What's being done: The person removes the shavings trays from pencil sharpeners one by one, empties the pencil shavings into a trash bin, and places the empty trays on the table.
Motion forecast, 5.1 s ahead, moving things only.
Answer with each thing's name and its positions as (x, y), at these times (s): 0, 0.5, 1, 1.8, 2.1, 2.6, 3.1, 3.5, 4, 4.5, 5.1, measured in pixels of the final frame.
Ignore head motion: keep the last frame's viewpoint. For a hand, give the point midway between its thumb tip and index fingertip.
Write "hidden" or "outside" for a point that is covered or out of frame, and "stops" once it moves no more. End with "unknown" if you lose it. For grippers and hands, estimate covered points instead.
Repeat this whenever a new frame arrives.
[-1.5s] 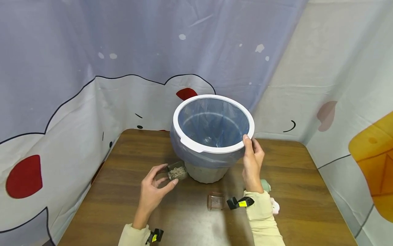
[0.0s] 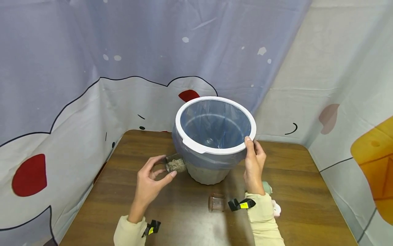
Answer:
dark green transparent shavings tray: (175, 164) (174, 160) (172, 156) (175, 148) (175, 146) (177, 141) (180, 135) (182, 133) (188, 131) (189, 129) (191, 125)
left hand: (168, 164) (166, 160) (165, 156) (169, 149) (169, 147) (169, 143) (173, 136) (176, 134) (182, 132) (185, 129) (188, 127)

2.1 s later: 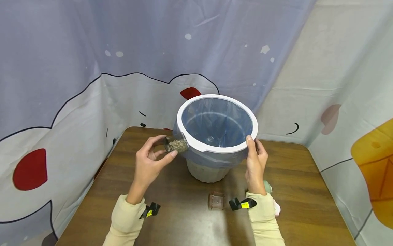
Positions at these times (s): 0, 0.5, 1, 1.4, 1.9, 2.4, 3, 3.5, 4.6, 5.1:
dark green transparent shavings tray: (176, 143) (178, 139) (182, 133) (184, 131) (189, 129) (190, 126) (193, 123) stops
left hand: (170, 145) (170, 140) (174, 133) (177, 132) (183, 130) (186, 127) (190, 125) (193, 124) (196, 123) (200, 124)

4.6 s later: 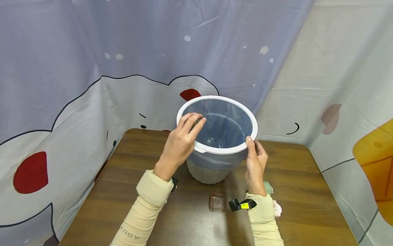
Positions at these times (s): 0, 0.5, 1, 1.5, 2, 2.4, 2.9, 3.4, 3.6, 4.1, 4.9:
dark green transparent shavings tray: (195, 124) (195, 125) (195, 126) (192, 124) (192, 122) (190, 121) (189, 124) (190, 125) (190, 125) (188, 127) (188, 129)
left hand: (195, 124) (200, 125) (195, 123) (194, 123) (192, 123) (190, 123) (188, 125) (186, 125) (185, 126) (181, 127) (180, 128)

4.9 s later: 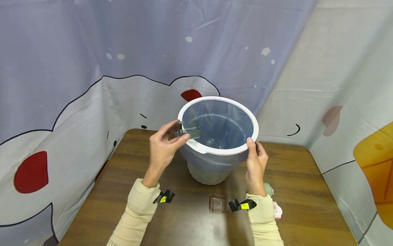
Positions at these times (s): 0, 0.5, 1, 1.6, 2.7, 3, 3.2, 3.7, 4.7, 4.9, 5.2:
dark green transparent shavings tray: (189, 130) (190, 133) (188, 136) (186, 139) (183, 147) (182, 148) (181, 150) (180, 154) (180, 161) (181, 161) (183, 164)
left hand: (181, 129) (182, 132) (180, 136) (177, 139) (175, 147) (173, 149) (173, 150) (172, 154) (172, 161) (173, 163) (175, 165)

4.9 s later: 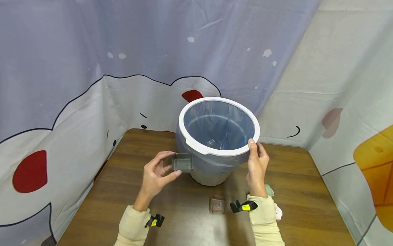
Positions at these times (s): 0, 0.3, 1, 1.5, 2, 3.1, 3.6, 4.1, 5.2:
dark green transparent shavings tray: (182, 162) (184, 165) (187, 173) (189, 179) (191, 183) (193, 194) (193, 199) stops
left hand: (174, 163) (176, 165) (179, 175) (181, 179) (185, 180) (189, 192) (189, 196) (189, 198) (190, 199)

